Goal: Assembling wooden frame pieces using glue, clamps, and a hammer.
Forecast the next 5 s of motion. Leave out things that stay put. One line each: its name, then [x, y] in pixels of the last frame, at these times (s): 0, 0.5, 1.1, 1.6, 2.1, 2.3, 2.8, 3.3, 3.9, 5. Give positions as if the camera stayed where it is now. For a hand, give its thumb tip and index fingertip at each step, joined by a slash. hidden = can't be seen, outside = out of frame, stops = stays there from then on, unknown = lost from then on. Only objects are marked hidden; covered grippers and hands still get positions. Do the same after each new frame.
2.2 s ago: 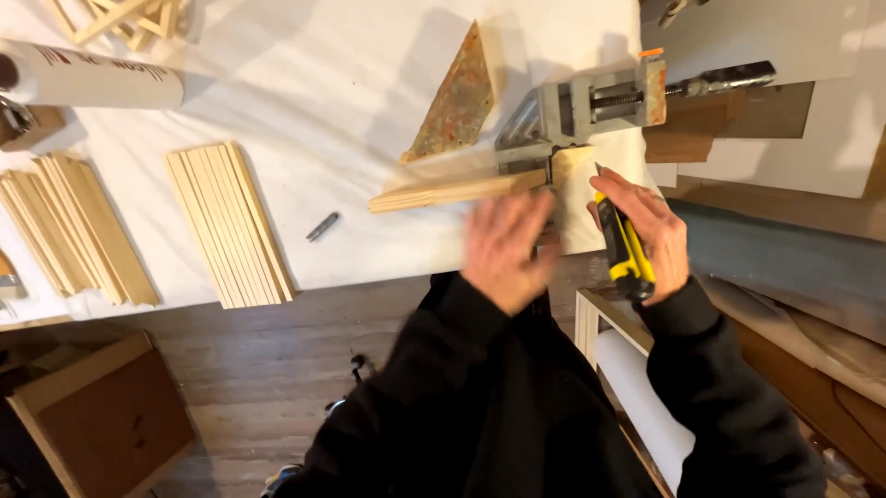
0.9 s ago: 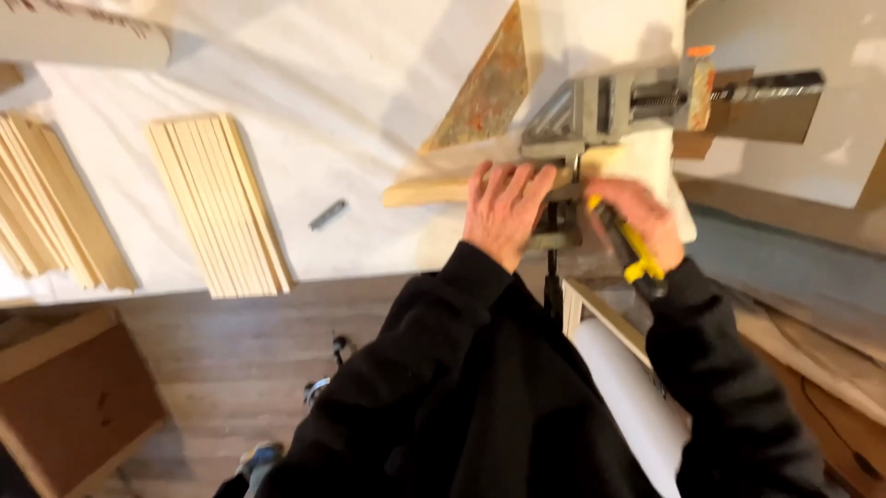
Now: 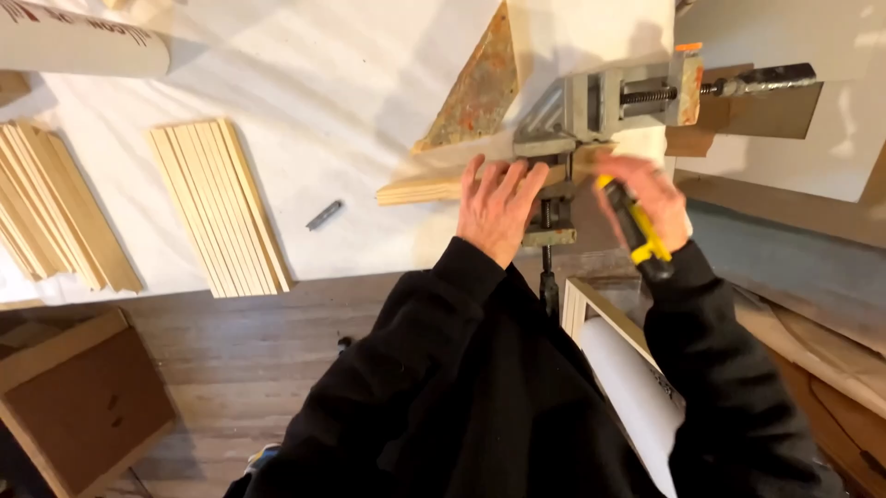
yellow and black utility knife: [633, 225] [625, 231] [647, 239] [690, 292] [657, 359] [663, 407] [609, 384] [446, 229] [266, 18] [244, 16]
L-shaped wooden frame piece: hidden hidden hidden hidden hidden hidden hidden hidden [182, 226] [123, 337]
left hand: [530, 205]/[540, 165] [533, 204]/[543, 167] [537, 211]/[547, 168] [557, 312]/[559, 303] [504, 407]/[503, 394] [471, 440]/[477, 428] [273, 411]/[310, 435] [342, 410]/[350, 421] [200, 294]/[220, 308] [129, 358]/[108, 345]
right hand: [607, 191]/[602, 164] [599, 209]/[589, 181] [610, 227]/[606, 206] [631, 306]/[616, 284] [583, 388]/[566, 347] [560, 435]/[545, 392] [577, 423]/[532, 393] [421, 290]/[419, 224] [269, 50]/[235, 19] [44, 46]/[13, 103]

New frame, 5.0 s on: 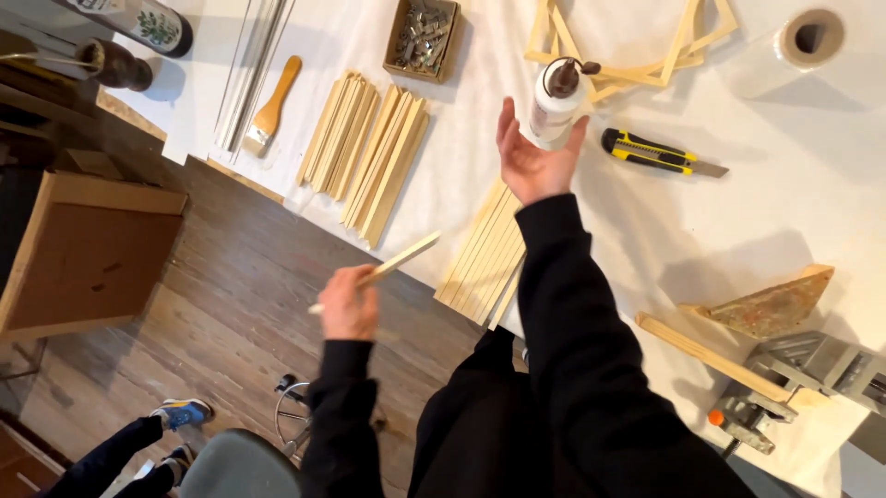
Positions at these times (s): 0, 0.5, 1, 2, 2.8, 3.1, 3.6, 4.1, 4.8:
white glue bottle with brown nozzle: [556, 105] [598, 139] [659, 202] outside [872, 430] [870, 422] [754, 376] [618, 327] [621, 310]
L-shaped wooden frame piece: [381, 270] [235, 340] [161, 271] [367, 431] [382, 430] [382, 427] [475, 367] [495, 355] [497, 350]
left hand: [371, 289]/[372, 269] [220, 333]/[219, 311] [117, 212]/[178, 218] [527, 428]/[467, 427] [555, 451]/[488, 445] [558, 448]/[491, 441] [616, 384]/[565, 385] [633, 383]/[589, 370] [631, 379]/[591, 363]
right hand: [588, 109]/[515, 104] [594, 147]/[592, 126] outside outside outside outside [873, 433]/[793, 327] [702, 416]/[657, 305] [699, 388]/[670, 298]

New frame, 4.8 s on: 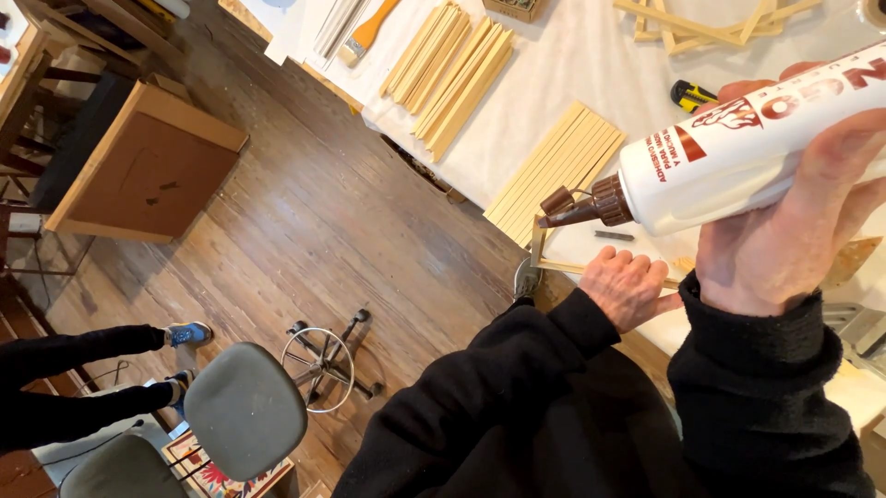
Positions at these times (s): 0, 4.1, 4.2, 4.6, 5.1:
white glue bottle with brown nozzle: [741, 145] hidden [825, 276] [772, 208] [785, 177]
L-shaped wooden frame piece: [548, 264] [465, 146] stops
L-shaped wooden frame piece: hidden [515, 161] [459, 177] [367, 189] [383, 233]
left hand: [682, 303]/[643, 284] [535, 148]/[538, 136] [510, 157]/[513, 138] [429, 171]/[437, 151] [526, 235]/[522, 210]

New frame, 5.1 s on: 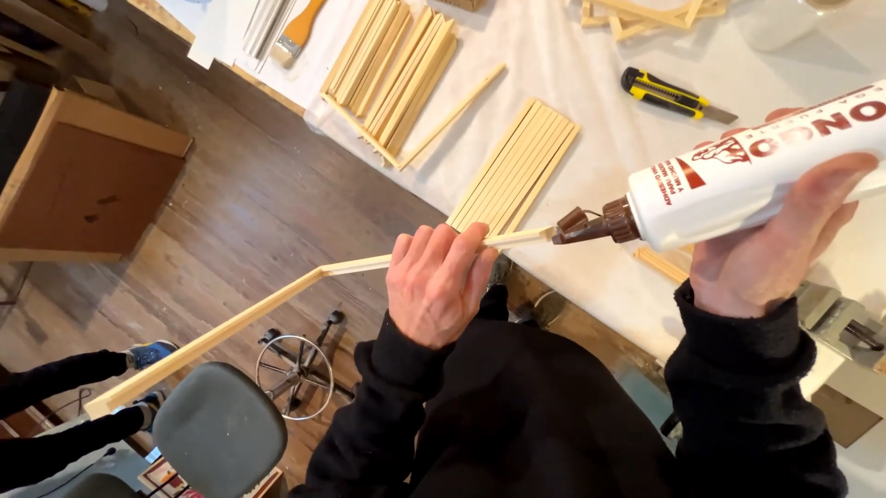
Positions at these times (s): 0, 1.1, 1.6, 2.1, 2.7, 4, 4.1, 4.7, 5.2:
white glue bottle with brown nozzle: [748, 172] [717, 143] [662, 162] [656, 159] outside [631, 47] stops
L-shaped wooden frame piece: [421, 148] [421, 148] [421, 148] [421, 148] [421, 148] [447, 189] [447, 190] [454, 178] [451, 180]
L-shaped wooden frame piece: [336, 268] [389, 266] [495, 252] [491, 250] [428, 284] [305, 368] [305, 370] [308, 371] [313, 370]
left hand: [491, 249]/[482, 225] [535, 231]/[532, 218] [623, 248]/[600, 249] [621, 248]/[598, 249] [543, 271]/[533, 262] [404, 293]/[391, 292] [404, 293]/[392, 291] [410, 298]/[400, 297] [415, 301]/[405, 300]
right hand: [845, 196]/[795, 143] [786, 173]/[749, 123] [742, 151]/[679, 130] [750, 145]/[679, 131] outside [462, 172]/[443, 174] [460, 173]/[444, 174] [455, 175]/[452, 170] [457, 175]/[449, 167]

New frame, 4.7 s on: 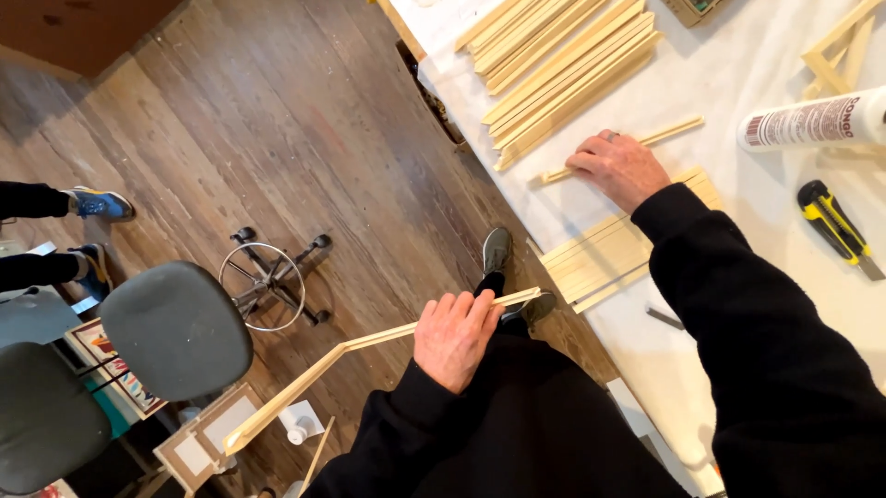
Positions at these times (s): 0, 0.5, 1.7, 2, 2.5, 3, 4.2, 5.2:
L-shaped wooden frame piece: [565, 173] [560, 172] [565, 171] [562, 172] [571, 171] [658, 152] [655, 150] [698, 162]
L-shaped wooden frame piece: [363, 342] [368, 343] [372, 348] [373, 351] [376, 351] [393, 345] [404, 345] [405, 343]
left hand: [499, 307]/[488, 301] [502, 311]/[492, 305] [508, 317]/[498, 309] [509, 317]/[499, 309] [511, 320]/[500, 314] [527, 321]/[519, 315] [542, 326]/[532, 316] [541, 328]/[535, 315]
right hand: [577, 176]/[575, 169] [577, 175]/[573, 163] [579, 173]/[575, 160] [580, 171]/[576, 160] [585, 174]/[587, 165] [647, 162]/[652, 150] [661, 164]/[664, 140] [695, 167]/[699, 155]

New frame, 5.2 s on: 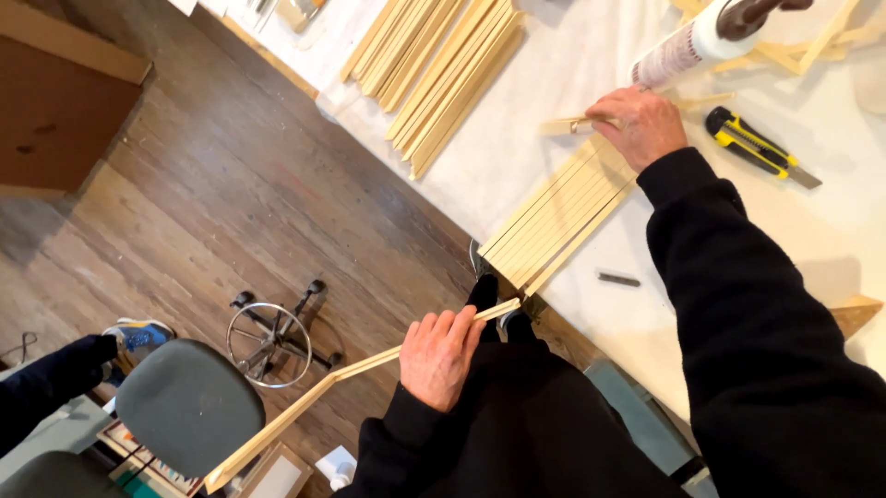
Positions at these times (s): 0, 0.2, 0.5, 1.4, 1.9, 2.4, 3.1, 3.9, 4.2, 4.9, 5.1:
L-shaped wooden frame piece: [581, 122] [583, 115] [599, 108] [597, 104] [604, 99] [603, 104] [601, 97] [610, 123] stops
L-shaped wooden frame piece: [350, 369] [351, 366] [352, 365] [357, 361] [356, 359] [358, 359] [359, 356] [347, 371] [353, 429] outside outside
left hand: [481, 320]/[472, 309] [481, 321]/[472, 308] [483, 320]/[473, 310] [487, 318]/[478, 306] [487, 318]/[478, 306] [488, 316]/[480, 303] [490, 319]/[483, 306] [499, 333]/[492, 310] [519, 392]/[510, 365] [542, 461]/[533, 436] [545, 471]/[536, 444]
right hand: [597, 124]/[595, 112] [610, 122]/[608, 108] [632, 114]/[628, 104] [636, 113]/[626, 96] [639, 108]/[643, 97] [634, 107]/[634, 96] [627, 105]/[627, 93] [620, 314]/[599, 291] [629, 389]/[609, 361] [642, 471]/[626, 456] [655, 475]/[633, 463]

